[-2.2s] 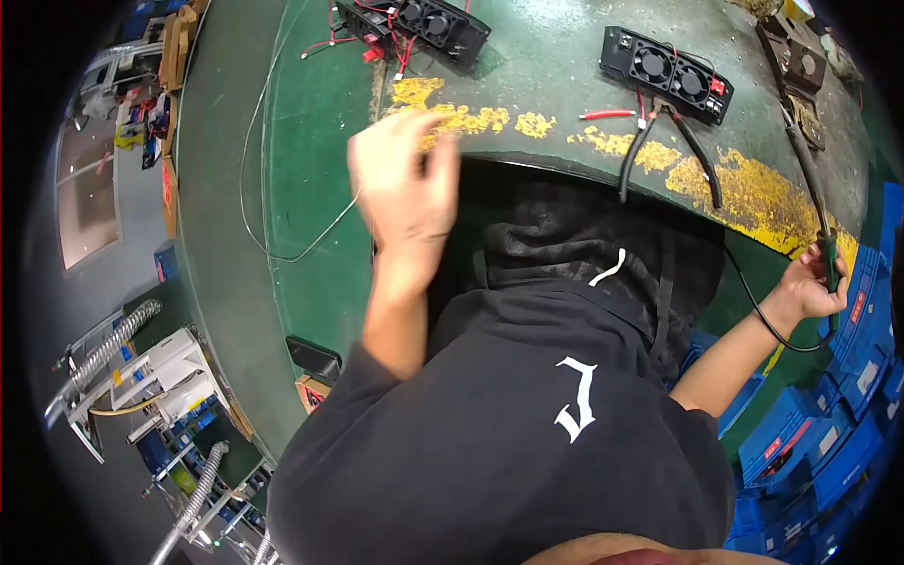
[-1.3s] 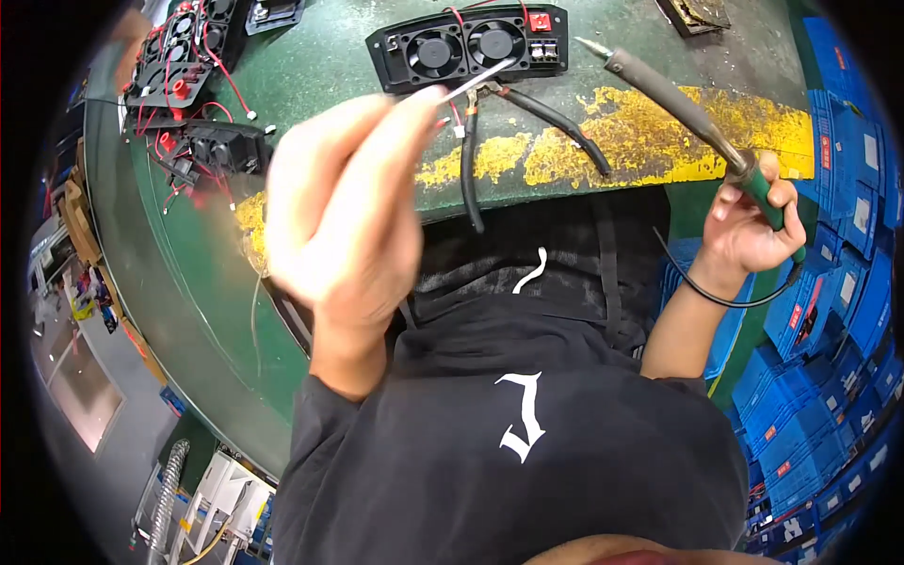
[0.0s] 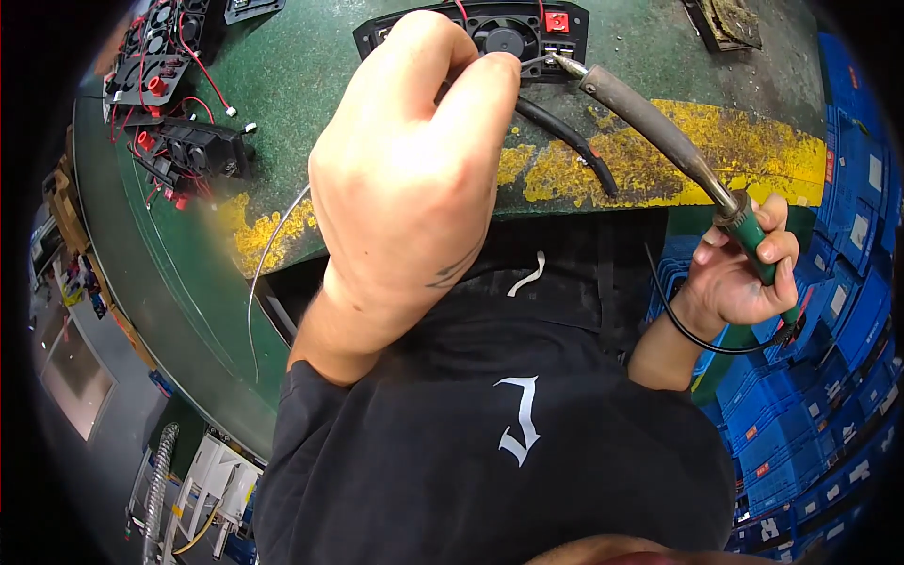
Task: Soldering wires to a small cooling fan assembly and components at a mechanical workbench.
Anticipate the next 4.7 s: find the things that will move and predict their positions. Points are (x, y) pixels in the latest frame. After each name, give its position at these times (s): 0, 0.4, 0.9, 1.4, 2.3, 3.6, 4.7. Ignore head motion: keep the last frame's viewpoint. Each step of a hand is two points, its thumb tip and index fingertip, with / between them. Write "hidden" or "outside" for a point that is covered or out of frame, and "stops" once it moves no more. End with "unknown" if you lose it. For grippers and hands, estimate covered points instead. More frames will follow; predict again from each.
green-handled soldering iron: (698, 169) (698, 169) (694, 168) (695, 168) (715, 161) outside (737, 14)
long silver solder wire: (271, 240) (275, 241) (279, 239) (275, 244) (252, 270) (220, 223) (245, 344)
black dual-fan assembly with red switch: (475, 38) (475, 38) (475, 38) (475, 38) (475, 38) outside outside
left hand: (521, 88)/(538, 65) (520, 92)/(550, 66) (523, 91)/(546, 68) (526, 89)/(543, 67) (458, 93)/(440, 11) outside (342, 197)/(326, 181)
right hand: (795, 265)/(761, 256) (793, 267)/(761, 257) (793, 268)/(761, 259) (795, 266)/(761, 254) (802, 257)/(779, 252) unknown

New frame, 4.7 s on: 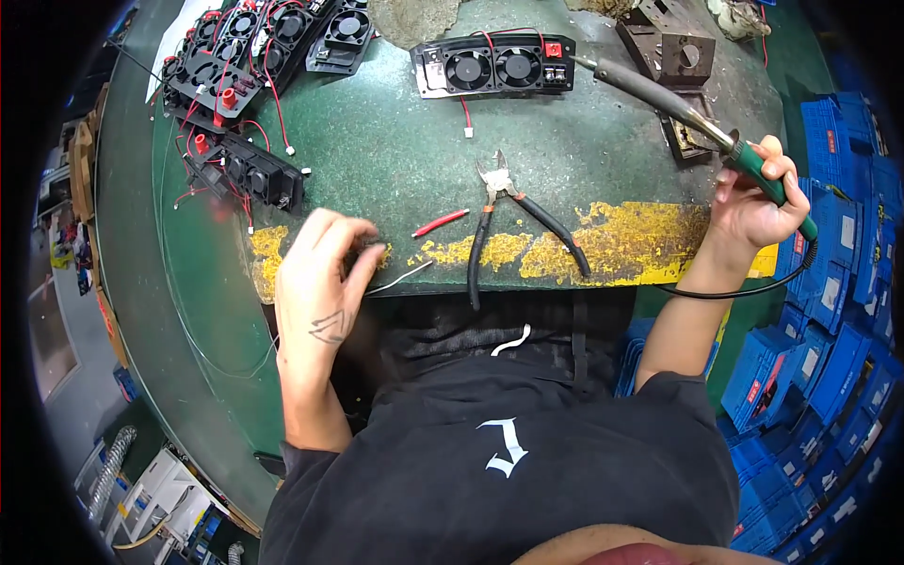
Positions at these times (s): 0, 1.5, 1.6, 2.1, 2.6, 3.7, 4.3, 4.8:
green-handled soldering iron: (703, 124) (733, 113) (723, 125) (716, 120) stops
left hand: (377, 249)/(368, 233) (461, 99)/(482, 30) (472, 95)/(494, 29) (482, 88)/(501, 25) (472, 93)/(490, 28) (463, 93)/(484, 30) stops
right hand: (795, 182)/(768, 176) (835, 155)/(814, 159) (827, 153)/(805, 158) (818, 140)/(796, 148) stops

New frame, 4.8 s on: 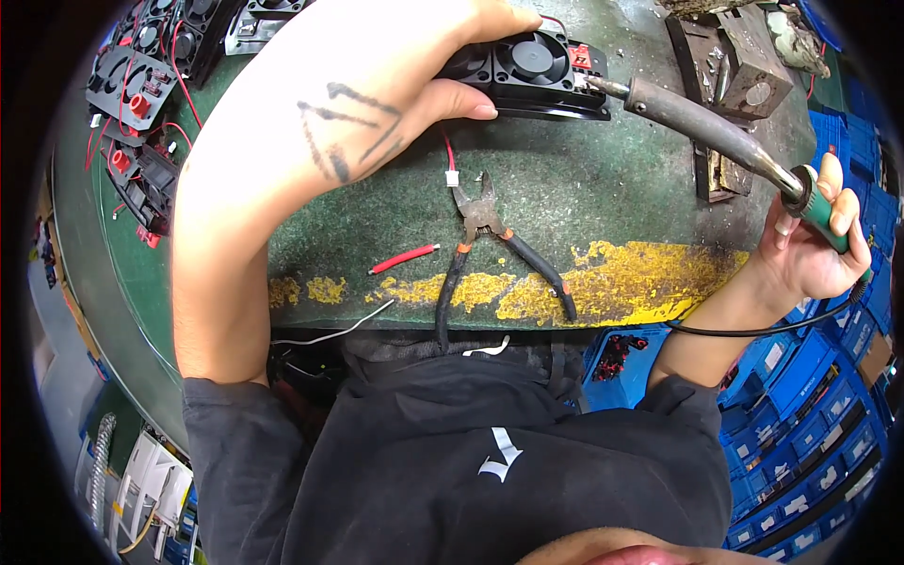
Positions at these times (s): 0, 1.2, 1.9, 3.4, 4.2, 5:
green-handled soldering iron: (760, 160) (765, 155) (767, 141) (754, 284) (621, 321) (623, 283)
black dual-fan assembly with red switch: (496, 66) (497, 85) (494, 89) (503, 78) (512, 78) (501, 78)
black-handled cutting pliers: (482, 229) (482, 229) (482, 229) (482, 229) (487, 224) (494, 174)
left hand: (435, 96)/outside (329, 171)/(370, 49) (485, 129)/(552, 36) (522, 114)/(591, 54) (511, 95)/(600, 41) (534, 129)/(655, 62)
right hand: (861, 231)/(836, 233) (862, 230)/(840, 230) (858, 225)/(840, 223) (798, 426)/(777, 405) (725, 436)/(686, 402) (735, 397)/(693, 370)

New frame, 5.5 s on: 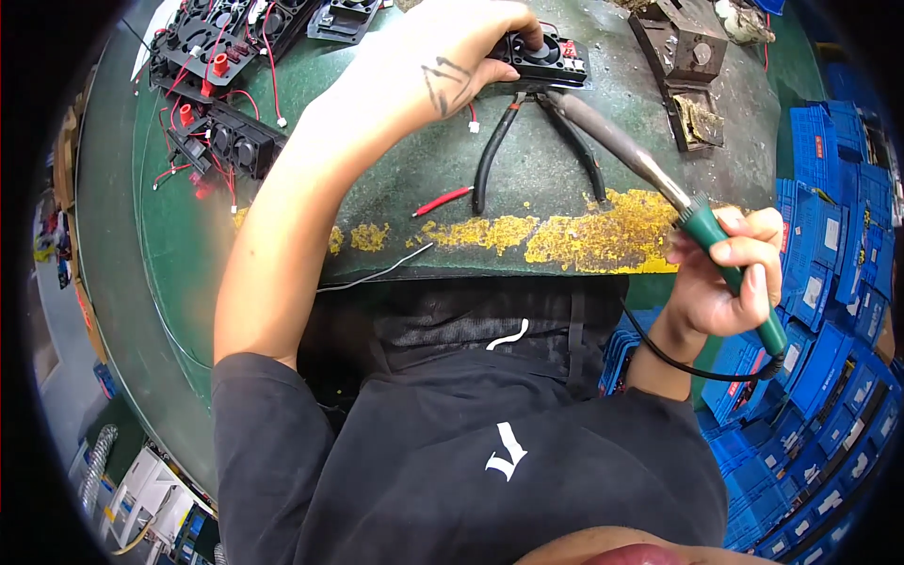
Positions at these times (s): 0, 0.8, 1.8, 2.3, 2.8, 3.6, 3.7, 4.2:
green-handled soldering iron: (651, 172) (726, 200) (731, 198) (726, 181) (725, 200) (714, 142) (705, 143) (696, 154)
black dual-fan assembly with red switch: (514, 56) (533, 81) (508, 64) stops
black-handled cutting pliers: (531, 102) (549, 116) stops
short thick red wire: (444, 199) (444, 199) (444, 199) (444, 199) (450, 191) (531, 112) (547, 87) (561, 79)
left hand: (539, 69)/(595, 14) (548, 86)/(564, 66) (430, 154)/(454, 114) (414, 225)/(406, 199) (437, 201)/(431, 188) (517, 126)/(527, 102) (537, 97)/(543, 74) (546, 89)/(554, 68)
right hand: (767, 273)/(722, 256) (810, 316)/(780, 289) (813, 308)/(787, 284) (814, 292)/(787, 270) (806, 297)/(778, 278) (819, 207)/(790, 198) (810, 204)/(782, 199) (801, 200)/(775, 202)

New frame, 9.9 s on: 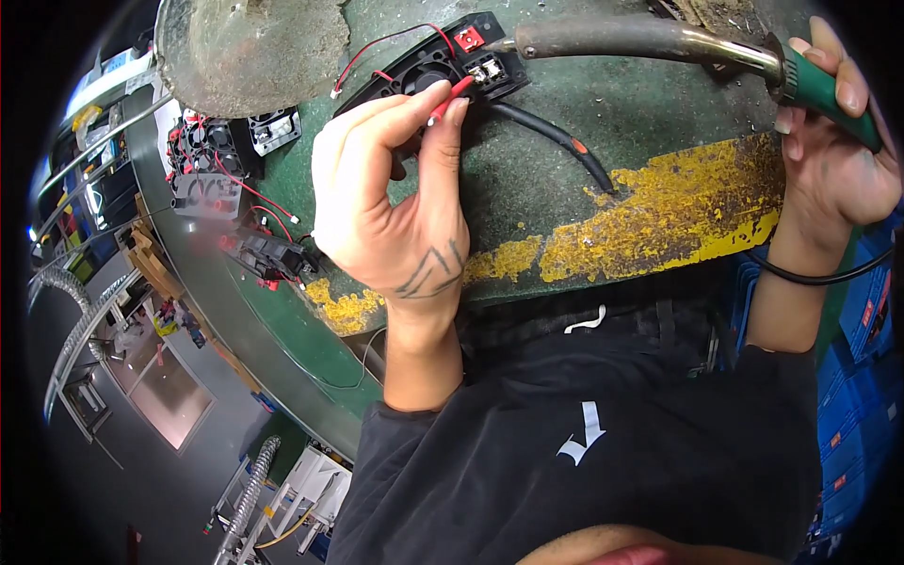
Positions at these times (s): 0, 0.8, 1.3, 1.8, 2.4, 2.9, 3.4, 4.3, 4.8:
green-handled soldering iron: hidden (687, 56) (685, 54) (683, 53) (684, 52) (685, 53) (699, 45) (702, 41) (705, 38)
left hand: (451, 108)/(434, 91) (461, 105)/(441, 89) (465, 102)/(446, 88) (468, 100)/(447, 86) (469, 102)/(449, 88) (466, 104)/(446, 91) (466, 106)/(449, 89) (459, 97)/(448, 82) (456, 90)/(446, 74)

